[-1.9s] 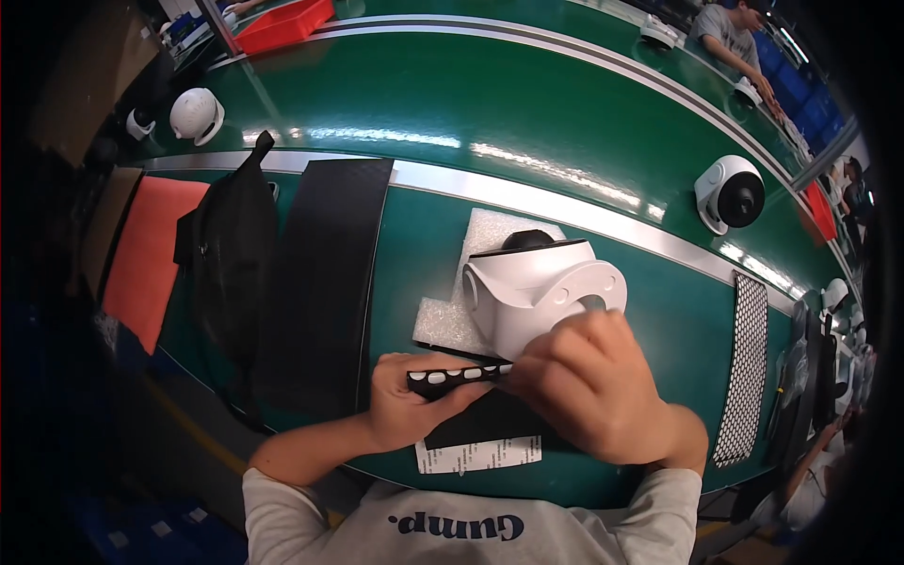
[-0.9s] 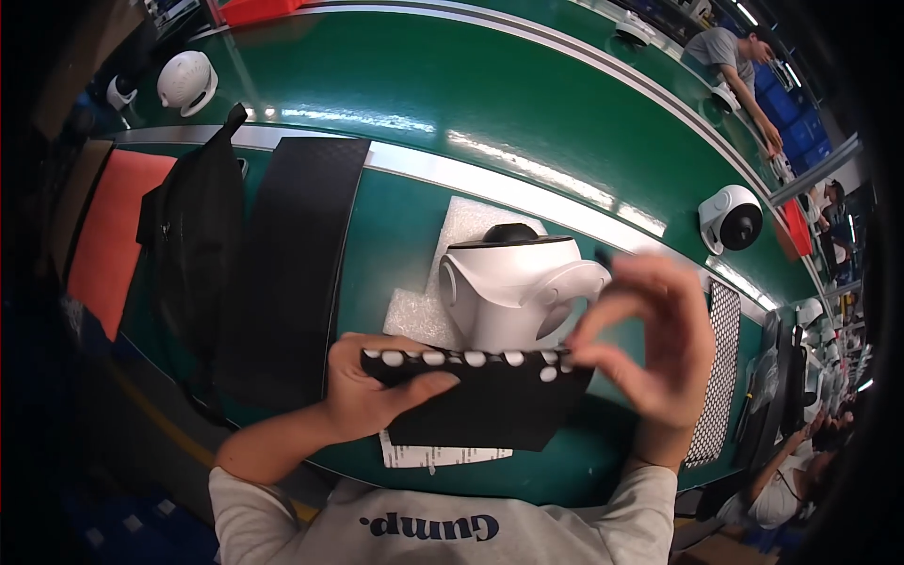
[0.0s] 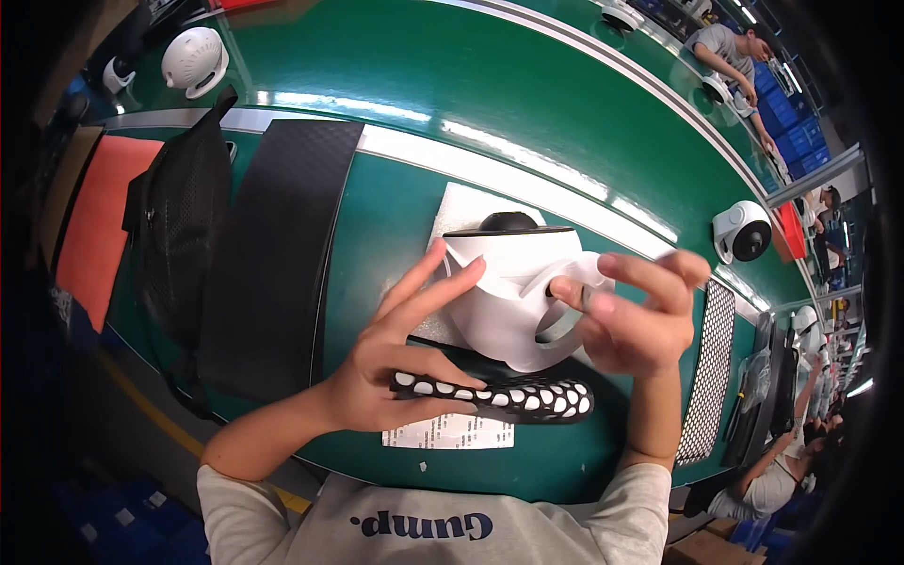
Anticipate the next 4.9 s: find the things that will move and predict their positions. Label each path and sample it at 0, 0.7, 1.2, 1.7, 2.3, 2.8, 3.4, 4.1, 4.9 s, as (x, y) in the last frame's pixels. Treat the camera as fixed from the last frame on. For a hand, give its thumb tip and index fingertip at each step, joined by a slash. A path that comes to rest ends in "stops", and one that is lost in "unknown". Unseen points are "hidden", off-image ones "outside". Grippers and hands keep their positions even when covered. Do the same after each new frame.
white dome camera: (520, 290) (522, 285) (506, 274) (506, 262) (506, 262) (510, 256) (508, 248) (503, 245) (490, 241)
black sheet of adhesive pads: (483, 405) (478, 388) (468, 370) (455, 368) (471, 403) (474, 413) (473, 406) (469, 398) (462, 391)
small black rubber pad: (551, 288) (540, 252) stops
small black rubber pad: (598, 254) (597, 272) (570, 268) (585, 243) stops
left hand: (463, 401)/(471, 391) (453, 393)/(465, 370) (445, 370)/(451, 346) (437, 364)/(417, 352) (465, 398)/(455, 376) (458, 415)/(474, 397) (459, 407)/(473, 390) (446, 398)/(461, 375) (429, 383)/(433, 367)
right hand: (573, 300)/(580, 294) (612, 277)/(610, 272) (589, 265)/(627, 244) (527, 361)/(515, 324) (548, 348)/(596, 305) (535, 334)/(556, 304) (539, 333)/(566, 307) (551, 303)/(578, 278) (564, 282)/(607, 281)

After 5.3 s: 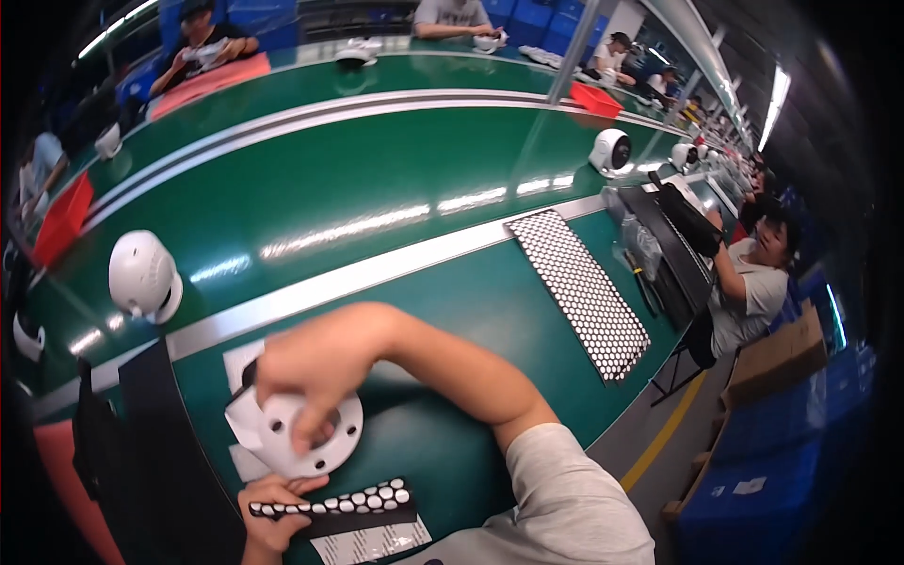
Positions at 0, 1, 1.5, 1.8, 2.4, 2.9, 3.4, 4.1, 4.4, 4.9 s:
white dome camera: (294, 421) (538, 173) stops
black sheet of adhesive pads: (353, 517) (349, 491) (341, 494) (331, 501) (309, 481) stops
left hand: (314, 516)/(310, 505) (315, 478)/(309, 473) (313, 464)/(301, 450) (309, 468)/(299, 458) (268, 462)/(249, 445) (253, 459)/(239, 444) (261, 461)/(244, 442) (264, 460)/(246, 446) stops
right hand: (306, 449)/(310, 424) (357, 234)/(374, 226) (282, 310)/(302, 308) (286, 288)/(297, 312) (277, 352)/(239, 340) (270, 349)/(235, 344) (270, 343)/(241, 340) (285, 368)/(237, 346) (282, 364)/(234, 345) (282, 358)/(238, 342)

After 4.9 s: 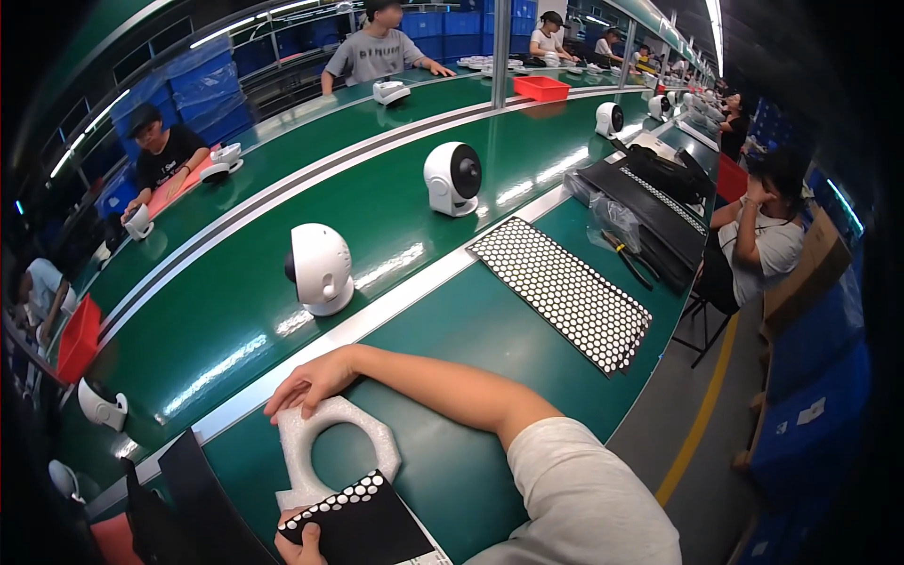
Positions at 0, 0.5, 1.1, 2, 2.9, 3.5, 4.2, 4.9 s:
white dome camera: (100, 404) (100, 404) (100, 404) (100, 404) (100, 404) (100, 404) (100, 404) (149, 389)
left hand: (312, 522)/(302, 505) (316, 521)/(308, 504) (323, 519)/(318, 512) (324, 518)/(320, 511) unknown
right hand: (313, 422)/(271, 417) (311, 424)/(273, 416) (307, 420)/(275, 414) (301, 414)/(275, 411) (307, 408)/(300, 405) (314, 408)/(303, 405) (246, 357)/(239, 327) (245, 340)/(231, 343)

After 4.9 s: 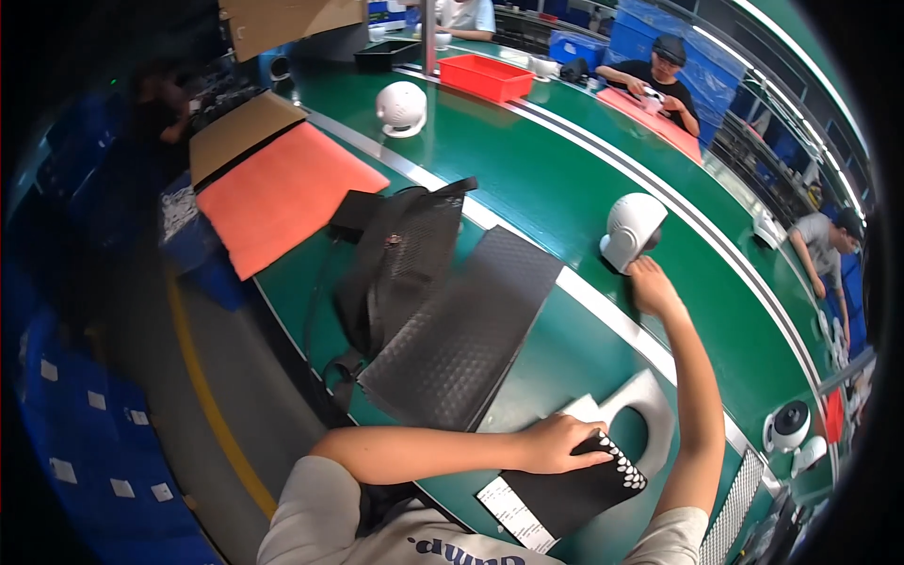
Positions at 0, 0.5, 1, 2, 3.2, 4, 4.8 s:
white dome camera: (633, 230) (695, 326) (676, 425) (659, 408) stops
black sheet of adhesive pads: (568, 487) (572, 488) (584, 493) (598, 465) (593, 470) stops
small black rubber pad: hidden hidden hidden hidden (689, 368) (690, 407) (692, 403)
left hand: (603, 455)/(596, 442) (592, 461)/(594, 446) (585, 465)/(576, 459) (589, 447)/(581, 438) (593, 465)/(587, 453) (591, 461)/(583, 448) (598, 462)/(594, 452)
right hand: (639, 283)/(628, 267) (697, 324)/(703, 310) (649, 429)/(656, 391) (635, 455)/(647, 447) (680, 394)/(694, 366) (694, 412)/(699, 403) (657, 456)/(681, 418)

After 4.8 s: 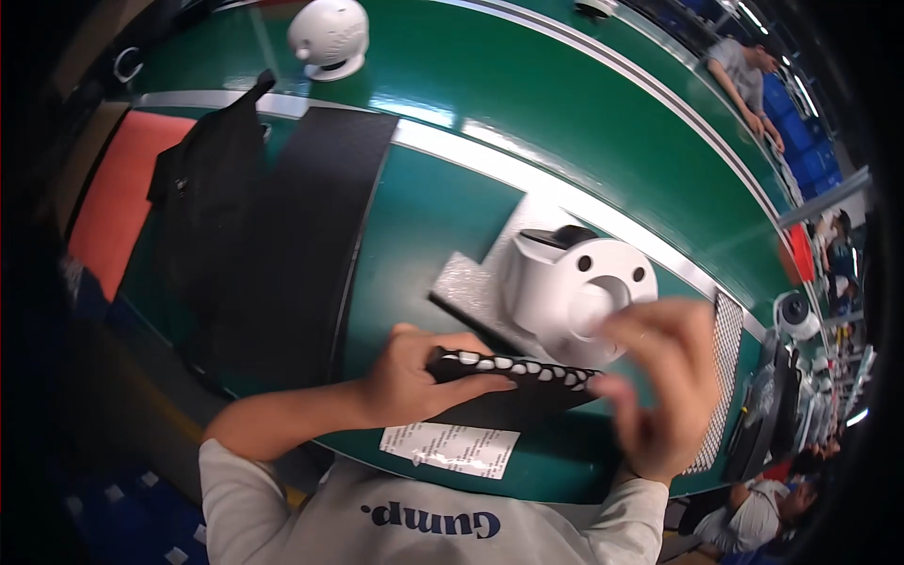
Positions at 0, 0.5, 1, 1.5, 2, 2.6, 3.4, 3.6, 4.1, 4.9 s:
white dome camera: (576, 294) (576, 294) (576, 294) (567, 288) (562, 286) (579, 297) (588, 300) (585, 298) (593, 302) (803, 347)
black sheet of adhesive pads: (497, 400) (451, 413) (449, 402) (491, 399) (498, 433) (490, 446) (495, 440) (495, 439) (497, 436) (491, 421)
left hand: (503, 385)/(493, 370) (483, 371)/(469, 367) (480, 360)/(472, 360) (498, 385)/(479, 371) (484, 436)/(466, 410) (465, 438)/(457, 419) (474, 430)/(466, 415) (474, 428)/(465, 411) (473, 428)/(460, 408) (467, 407)/(453, 391)
right hand: (583, 384)/(616, 311) (481, 380)/(468, 333) (477, 389)/(462, 349) (576, 350)/(586, 317) (578, 374)/(563, 345) (615, 365)/(616, 346) (615, 358)/(609, 336) (609, 359)/(609, 344) (609, 350)/(614, 342) (609, 256)/(596, 251)

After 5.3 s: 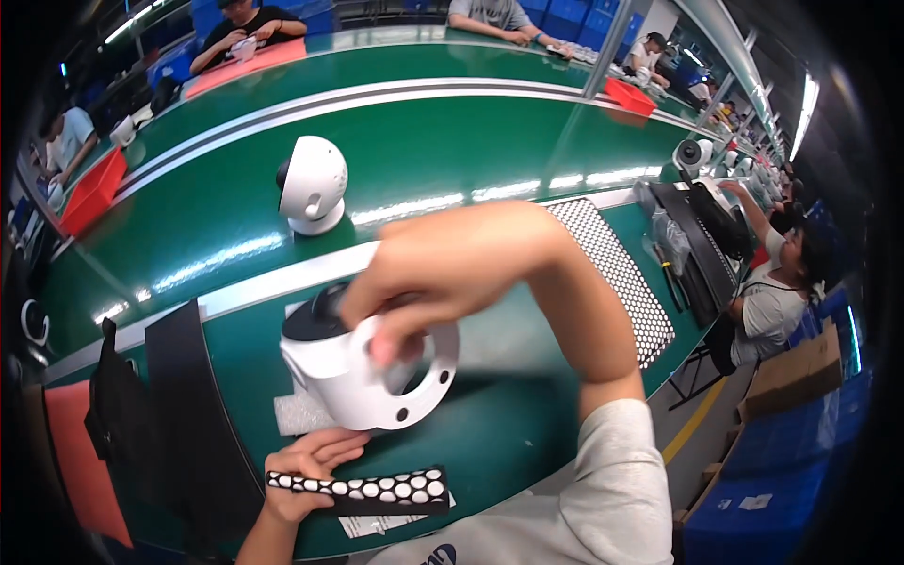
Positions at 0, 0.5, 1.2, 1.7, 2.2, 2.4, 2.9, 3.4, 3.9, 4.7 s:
white dome camera: (367, 356) (467, 135) (469, 120) stops
black sheet of adhesive pads: (370, 497) (371, 476) (372, 451) stops
left hand: (334, 502)/(327, 486) (331, 470)/(325, 464) (347, 439)/(336, 431) (349, 433)/(335, 429) (348, 436)/(331, 433) stops
right hand: (384, 366)/(397, 346) (463, 194)/(451, 184) (436, 188)/(452, 201) (319, 387)/(316, 371) (340, 412)/(315, 382) (338, 413)/(312, 382) (332, 413)/(312, 383) (331, 406)/(309, 386) (342, 398)/(306, 392) (338, 396)/(331, 390)

